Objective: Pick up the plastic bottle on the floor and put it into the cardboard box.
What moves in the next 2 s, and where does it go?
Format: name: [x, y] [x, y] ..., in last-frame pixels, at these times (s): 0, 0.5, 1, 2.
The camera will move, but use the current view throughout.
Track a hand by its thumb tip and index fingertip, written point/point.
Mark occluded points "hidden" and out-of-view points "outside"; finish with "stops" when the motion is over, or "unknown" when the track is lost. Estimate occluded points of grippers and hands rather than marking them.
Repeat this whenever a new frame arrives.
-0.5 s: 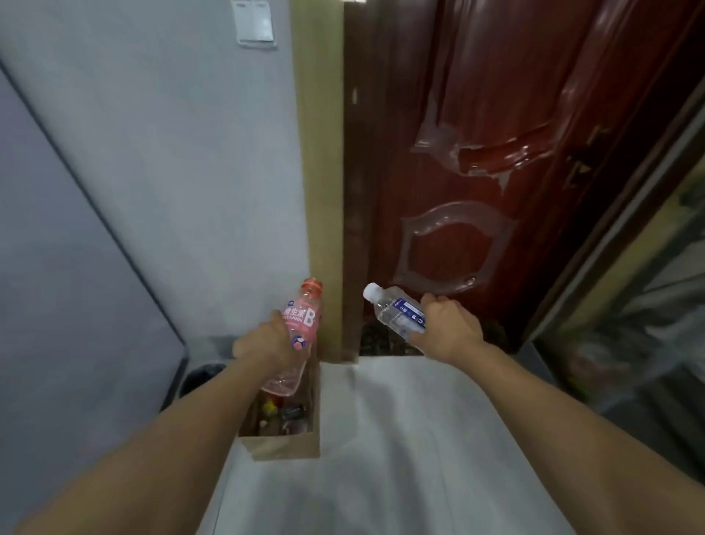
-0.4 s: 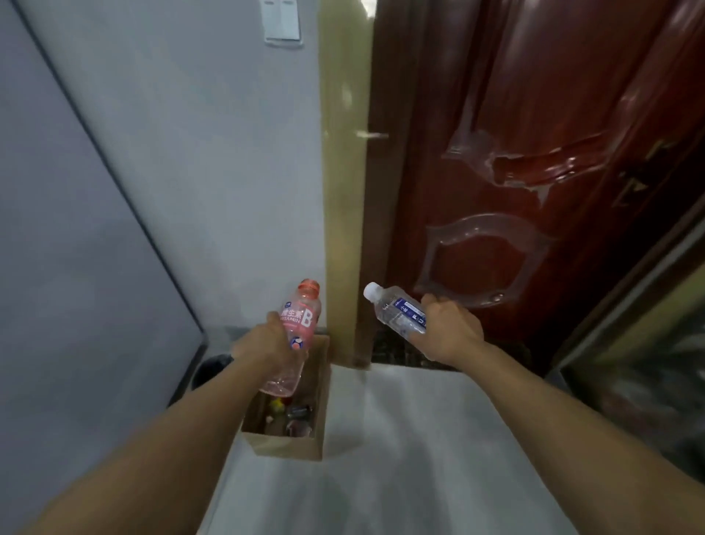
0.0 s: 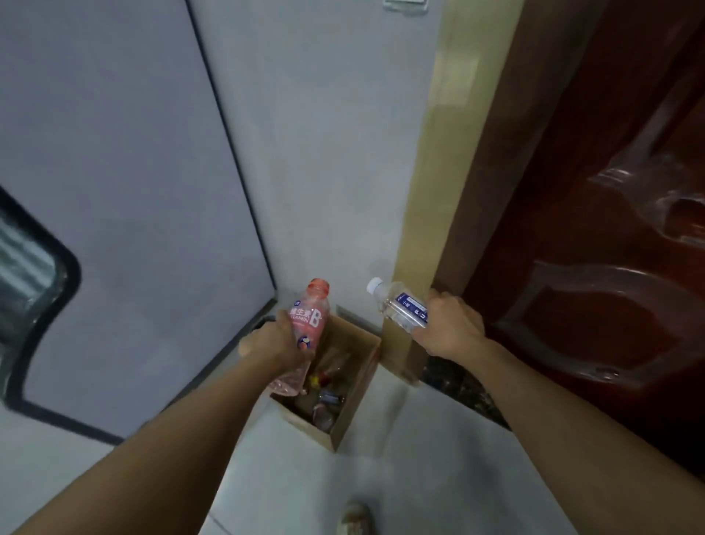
pink-labeled plastic bottle with orange cap: [303, 335] [292, 318] [310, 352] [323, 385]
clear plastic bottle with blue label and white cap: [408, 310] [363, 275] [344, 301] [336, 364]
left hand: [316, 351]/[285, 314] [305, 322]/[272, 309] [323, 350]/[290, 354] [330, 384]/[314, 390]
right hand: [409, 324]/[428, 300] [368, 282]/[375, 266] [348, 306]/[346, 292] [338, 368]/[338, 359]

